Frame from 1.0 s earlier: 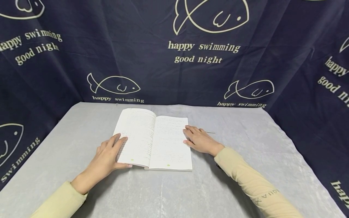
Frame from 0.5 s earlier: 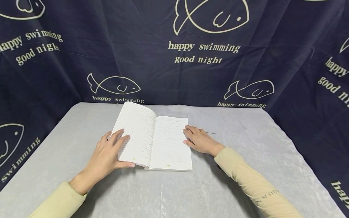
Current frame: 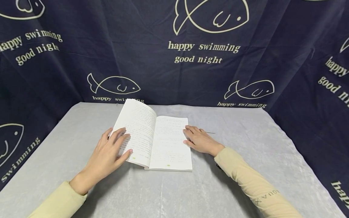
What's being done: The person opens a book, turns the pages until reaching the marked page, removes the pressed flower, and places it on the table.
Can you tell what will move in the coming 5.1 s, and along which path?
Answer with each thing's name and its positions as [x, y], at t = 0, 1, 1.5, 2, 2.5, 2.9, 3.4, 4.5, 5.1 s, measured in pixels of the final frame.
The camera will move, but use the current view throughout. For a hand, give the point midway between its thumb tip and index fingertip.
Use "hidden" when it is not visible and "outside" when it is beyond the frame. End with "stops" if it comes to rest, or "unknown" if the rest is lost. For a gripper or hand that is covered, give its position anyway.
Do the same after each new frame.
paperback book with colorful illustrated cover: [154, 139] [157, 139] [159, 138] [163, 139] [167, 139] [168, 140] [169, 139] [169, 141] [169, 142]
left hand: [133, 144] [138, 135] [141, 134] [150, 134] [155, 135] [159, 137] [168, 146] [176, 160] [174, 163]

